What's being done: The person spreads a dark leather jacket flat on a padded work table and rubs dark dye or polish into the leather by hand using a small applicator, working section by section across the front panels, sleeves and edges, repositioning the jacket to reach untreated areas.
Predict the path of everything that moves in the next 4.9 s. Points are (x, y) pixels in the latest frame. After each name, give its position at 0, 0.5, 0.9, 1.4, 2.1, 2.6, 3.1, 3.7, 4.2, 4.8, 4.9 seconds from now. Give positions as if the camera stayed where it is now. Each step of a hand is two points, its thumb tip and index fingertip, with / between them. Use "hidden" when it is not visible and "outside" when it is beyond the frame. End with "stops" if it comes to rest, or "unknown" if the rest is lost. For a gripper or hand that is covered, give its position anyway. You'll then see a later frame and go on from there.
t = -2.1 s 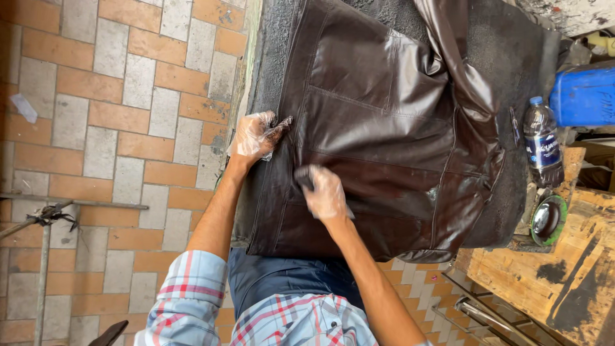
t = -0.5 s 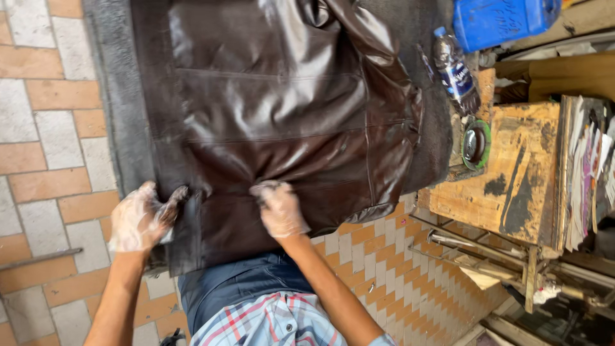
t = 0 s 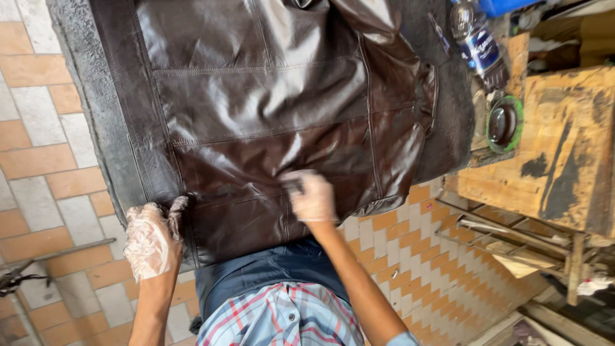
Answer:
small dark dye applicator pad: (292, 184) (361, 165) (360, 160) (366, 150) (369, 114) (333, 122) (364, 130) (301, 167) (317, 166) (227, 191) (195, 190)
left hand: (180, 209)/(160, 216) (165, 210)/(163, 198) (159, 209)/(159, 200) (161, 209)/(158, 199) (163, 202)/(158, 192) (166, 202)/(162, 188) (167, 200)/(164, 187) (168, 196)/(164, 183) (169, 194)/(163, 181) (169, 194)/(160, 175) (168, 193)/(155, 173)
right hand: (296, 189)/(293, 180) (366, 177)/(354, 164) (368, 168)/(364, 158) (361, 158)/(364, 147) (353, 118)/(354, 111) (328, 128)/(321, 120) (356, 135)/(349, 127) (302, 170)/(301, 165) (312, 171)/(313, 161) (230, 187)/(229, 180) (205, 193)/(199, 182)

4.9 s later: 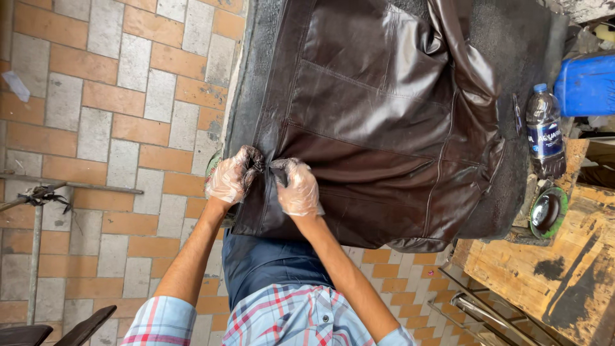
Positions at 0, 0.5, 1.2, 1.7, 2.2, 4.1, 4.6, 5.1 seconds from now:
dark brown leather jacket: (375, 133) (371, 132) (378, 126) (379, 125) (373, 126) (311, 155) (350, 167) (376, 167)
small dark dye applicator pad: (280, 172) (294, 142) (327, 159) (397, 151) (455, 231) (544, 218) hidden hidden
left hand: (258, 166)/(257, 145) (261, 164)/(256, 145) (264, 164)/(257, 146) (267, 168)/(260, 161) (267, 180)/(252, 171) (214, 176)/(206, 184) (256, 103)/(257, 112) (286, 72)/(285, 77)
right hand: (287, 177)/(287, 167) (282, 158)/(286, 150) (322, 158)/(326, 148) (394, 155)/(387, 147) (449, 220)/(456, 214) (537, 214)/(550, 215) (460, 201)/(459, 196) (468, 130)/(464, 120)

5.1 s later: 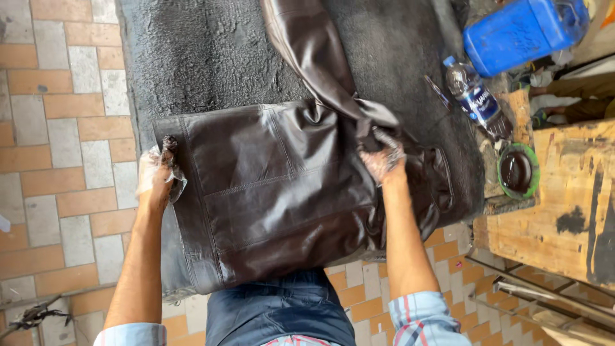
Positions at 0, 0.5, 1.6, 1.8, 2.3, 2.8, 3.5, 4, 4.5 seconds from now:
small dark dye applicator pad: hidden hidden (326, 201) (384, 193) (382, 197) (385, 198) (331, 163) (339, 169) (373, 169)
left hand: (174, 140)/(177, 145) (162, 128)/(165, 139) (165, 136)/(167, 146) (165, 138)/(166, 151) (164, 141)/(166, 152) (168, 142)/(169, 153) (166, 134)/(168, 145) (168, 133)/(171, 142) (171, 140)/(170, 149)
right hand: (378, 127)/(373, 119) (395, 115)/(384, 105) (335, 212)/(325, 198) (377, 197)/(378, 188) (379, 197)/(382, 185) (378, 197)/(380, 188) (342, 169)/(331, 158) (351, 175)/(338, 166) (372, 176)/(360, 169)

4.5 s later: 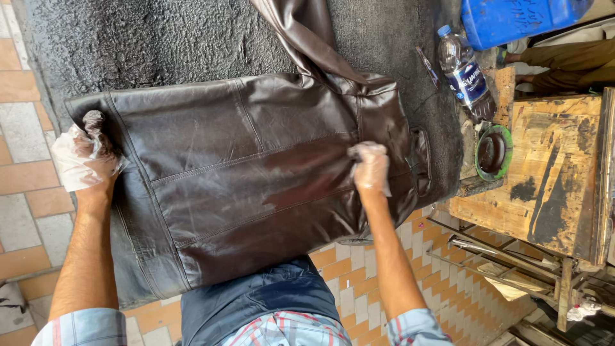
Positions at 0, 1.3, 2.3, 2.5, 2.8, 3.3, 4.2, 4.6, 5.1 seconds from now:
dark brown leather jacket: (269, 175) (269, 173) (265, 179) (261, 179) (258, 180) (251, 185) (266, 177) stops
small dark dye applicator pad: (354, 154) (230, 177) (173, 176) (180, 188) (166, 157) (179, 204) (182, 223) (275, 202) (306, 179)
left hand: (105, 122)/(105, 134) (130, 195)/(125, 201) (136, 192)/(135, 182) (137, 191)/(138, 181) (140, 187)/(143, 184) (134, 189)/(135, 184) (135, 181)/(131, 194) (134, 184)/(130, 196) (133, 188)/(129, 199)
right hand: (352, 160)/(339, 153) (251, 181)/(236, 168) (192, 174)/(175, 164) (177, 192)/(166, 182) (169, 177)/(176, 166) (176, 212)/(177, 201) (206, 226)/(197, 213) (278, 213)/(263, 199) (304, 186)/(289, 179)

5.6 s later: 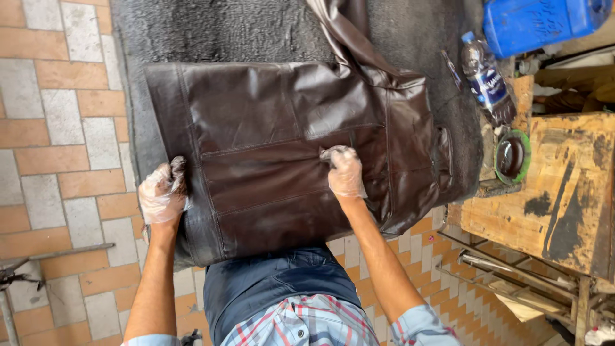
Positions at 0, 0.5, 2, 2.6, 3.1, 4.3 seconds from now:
dark brown leather jacket: (306, 159) (305, 156) (306, 155) (300, 155) (301, 158) (312, 148)
small dark dye applicator pad: (328, 156) (328, 143) (234, 178) (253, 149) (212, 194) (236, 214)
left hand: (180, 158)/(175, 170) (176, 163)/(177, 165) (179, 162)/(180, 167) (185, 159)/(185, 152) (189, 146)/(189, 151) (228, 86)/(219, 87)
right hand: (330, 164)/(319, 154) (333, 153)/(327, 144) (248, 175)/(243, 162) (255, 172)/(249, 157) (217, 199)/(209, 186) (236, 223)/(227, 211)

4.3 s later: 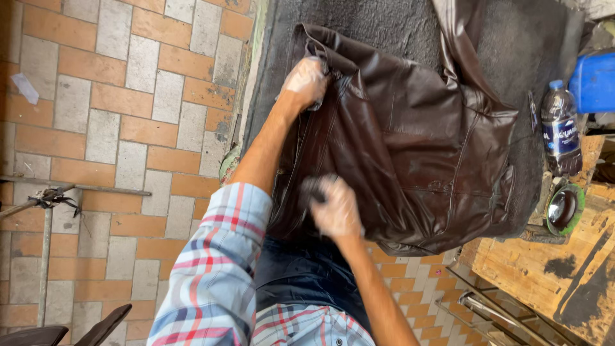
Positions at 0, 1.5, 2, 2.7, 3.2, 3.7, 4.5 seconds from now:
dark brown leather jacket: (396, 149) hidden hidden (398, 154) (388, 154) (390, 157) (346, 161)
small dark dye applicator pad: (313, 191) (292, 228) (274, 233) (266, 254) (295, 225) (300, 199) (439, 179)
right hand: (310, 199)/(307, 186) (289, 233)/(289, 214) (277, 240)/(271, 233) (271, 254)/(269, 240) (305, 236)/(297, 219) (315, 208)/(311, 192) (434, 187)/(437, 179)

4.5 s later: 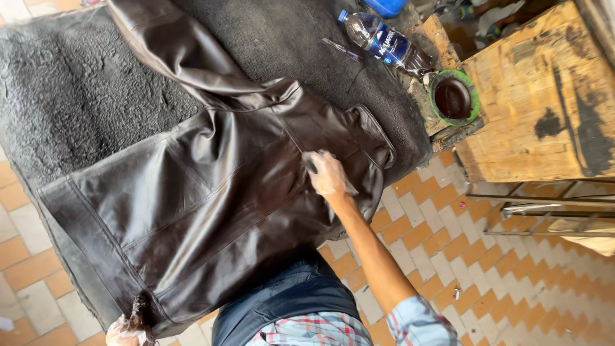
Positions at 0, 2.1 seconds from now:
dark brown leather jacket: (231, 207) (245, 234)
small dark dye applicator pad: (310, 163) (451, 102)
left hand: (157, 291)/(154, 284) (165, 246)/(165, 246)
right hand: (312, 173)/(308, 165) (449, 104)/(456, 92)

